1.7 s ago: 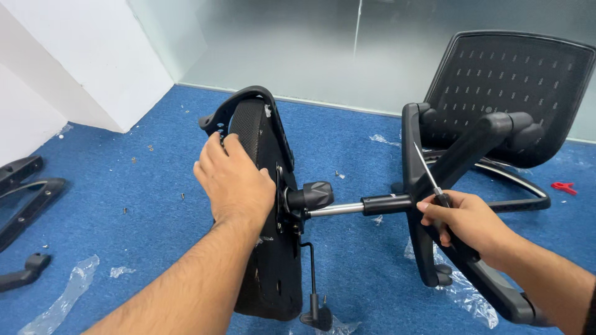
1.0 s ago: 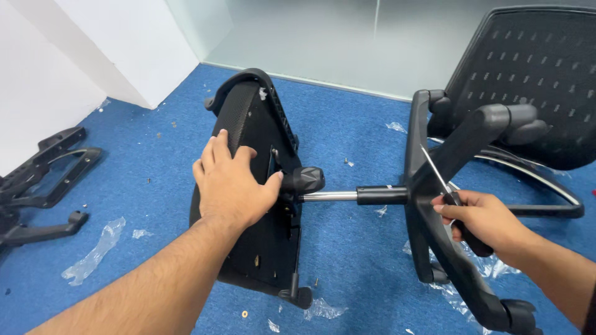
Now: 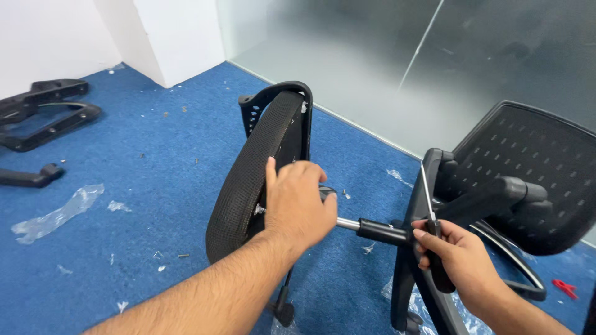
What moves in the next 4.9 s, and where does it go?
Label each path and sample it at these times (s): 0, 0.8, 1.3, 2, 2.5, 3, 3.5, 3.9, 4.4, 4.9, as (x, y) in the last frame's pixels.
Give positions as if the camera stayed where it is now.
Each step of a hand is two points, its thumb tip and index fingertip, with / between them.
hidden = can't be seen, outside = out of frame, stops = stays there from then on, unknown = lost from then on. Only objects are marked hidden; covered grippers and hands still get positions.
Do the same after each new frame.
black-handled screwdriver: (433, 223) (383, 220) (375, 227) (431, 248) (438, 243) (431, 237) (423, 239) (419, 282) outside outside
office chair seat with wheeled base: (346, 223) (352, 217) (352, 217) (361, 194) (370, 188) (369, 187) (358, 202) (346, 241) (300, 318) (300, 318)
black loop armrest: (503, 261) (503, 261) (503, 261) (503, 261) (482, 218) (465, 217) (489, 236) (503, 290) outside outside
left hand: (334, 199)/(320, 181) (406, 223)/(393, 234) (396, 237)/(384, 242) (446, 261)/(430, 252) (445, 256)/(435, 241) (438, 254)/(426, 240) (435, 266)/(418, 246) (431, 306)/(413, 286) outside outside
right hand: (418, 233)/(411, 230) (436, 236)/(423, 231) (495, 254)/(487, 251) (473, 248)/(465, 251) (449, 252)/(447, 243) (439, 261)/(444, 253) (484, 250)/(500, 246) (537, 280)/(543, 283) outside outside

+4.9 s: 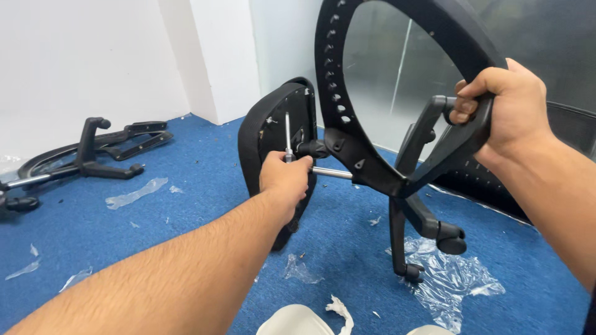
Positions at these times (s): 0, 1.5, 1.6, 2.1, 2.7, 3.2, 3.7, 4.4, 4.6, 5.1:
black-handled screwdriver: (289, 155) (186, 156) (187, 157) (210, 180) (185, 161) (172, 158) (178, 147) (227, 154) (236, 159) (238, 172)
black loop armrest: (405, 93) (246, 118) (235, 115) (234, 116) (226, 118) (217, 131) (225, 140) (256, 152) (251, 155) (252, 146)
left hand: (311, 158)/(298, 161) (202, 141)/(196, 147) (200, 137)/(194, 143) (200, 154)/(205, 158) (160, 113)/(171, 123) (138, 132)/(165, 140) (140, 131)/(180, 143) (210, 146)/(226, 151) (224, 143)/(236, 153) (233, 136)/(239, 158)
right hand: (470, 91)/(480, 76) (301, 163)/(310, 156) (297, 174)/(301, 169) (306, 135)/(300, 147) (309, 91)/(291, 123) (262, 124)/(263, 114) (253, 124)/(261, 111) (266, 133)/(274, 127) (265, 138)/(274, 132) (280, 143)/(288, 135)

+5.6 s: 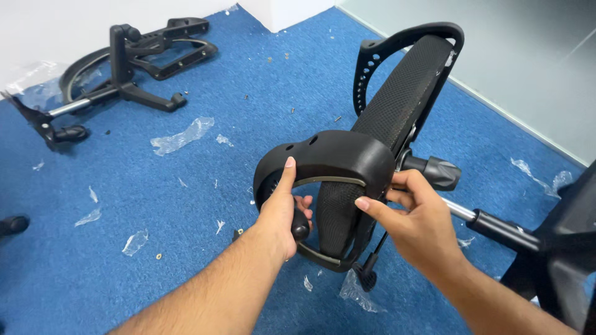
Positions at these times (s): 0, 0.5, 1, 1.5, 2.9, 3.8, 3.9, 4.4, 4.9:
black-handled screwdriver: (298, 223) (281, 251) (236, 242) (229, 231) (262, 259) (283, 195) (284, 196) (280, 213) (251, 223)
black loop armrest: (324, 195) (321, 188) (365, 188) (351, 194) stops
left hand: (289, 160)/(302, 196) (291, 214)/(295, 228) (260, 232)/(257, 239) (246, 230)/(242, 237) (228, 254)/(231, 260) (175, 250)/(182, 261) (180, 251)/(186, 262) (178, 266)/(182, 275) (171, 273)/(175, 284)
right hand: (365, 201)/(375, 183) (365, 198)/(375, 178) (380, 195)/(403, 187) (362, 242)/(367, 254) (266, 266)/(270, 276) (277, 202)/(280, 198) (279, 204)/(282, 199) (271, 220)/(276, 216) (259, 244)/(258, 225)

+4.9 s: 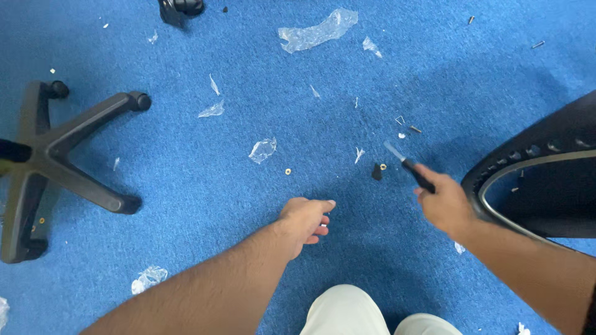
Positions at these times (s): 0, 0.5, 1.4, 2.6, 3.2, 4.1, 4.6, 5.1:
black-handled screwdriver: (410, 166) (414, 163) (410, 200) (390, 185) (446, 205) hidden outside hidden
black loop armrest: (535, 172) (535, 172) (535, 172) (535, 172) (535, 172) (535, 172) outside outside
small metal screw: (415, 129) (378, 149) (325, 168) (349, 188) (413, 235) outside outside outside
left hand: (331, 204)/(325, 213) (335, 205)/(329, 213) (332, 200)/(324, 178) (376, 234)/(350, 190) (419, 305)/(422, 242) unknown
right hand: (418, 194)/(415, 170) (429, 183)/(415, 163) (422, 215)/(419, 199) (400, 203)/(394, 212) (423, 218)/(418, 225) outside outside outside

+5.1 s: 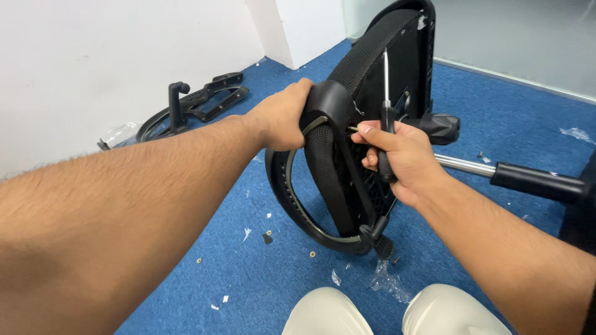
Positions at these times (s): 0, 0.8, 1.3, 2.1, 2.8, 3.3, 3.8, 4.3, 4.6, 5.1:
black-handled screwdriver: (387, 112) (392, 104) (381, 112) (362, 122) (365, 112) (380, 125) (402, 165) (399, 166) (400, 161) (395, 156)
black loop armrest: (321, 167) (318, 152) (311, 160) (315, 165) (311, 161) (307, 160) (299, 159) (298, 159) (299, 159) (295, 156)
small metal screw: (353, 128) hidden hidden (342, 125) (341, 126) (342, 133) (337, 132) (336, 132) (335, 133) (332, 128)
left hand: (307, 140)/(312, 92) (307, 119)/(317, 61) (297, 131)/(312, 76) (293, 131)/(288, 83) (347, 147)/(304, 150) (345, 153)/(307, 151) (338, 151)/(304, 148) stops
right hand: (363, 129)/(361, 130) (359, 120)/(362, 108) (347, 130)/(356, 121) (335, 134)/(342, 129) (341, 132)/(345, 132) (363, 131)/(369, 140) (401, 173)/(407, 172) (399, 173)/(404, 174) (398, 169)/(403, 161) (399, 173)/(413, 153)

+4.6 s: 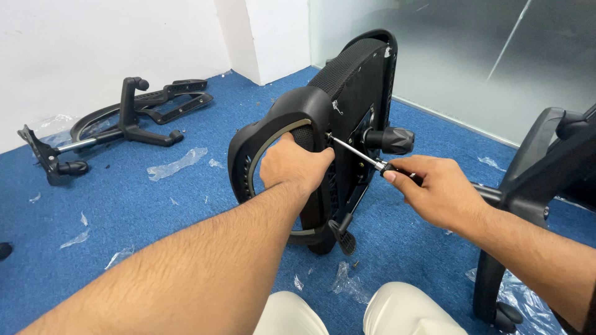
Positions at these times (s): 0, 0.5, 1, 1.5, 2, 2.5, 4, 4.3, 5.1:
left hand: (330, 154)/(294, 144) (328, 153)/(295, 146) (328, 156)/(298, 152) (329, 157)/(298, 152) (331, 157)/(299, 152) (331, 158)/(297, 152) (336, 158)/(298, 162) (333, 150)/(289, 141) (327, 146)/(301, 87)
right hand: (385, 175)/(388, 169) (387, 178)/(399, 162) (381, 173)/(400, 159) (384, 174)/(407, 174) (380, 168)/(397, 186) (378, 163)/(399, 190) (383, 169)/(400, 172) (381, 176)/(395, 169) (379, 170)/(393, 181)

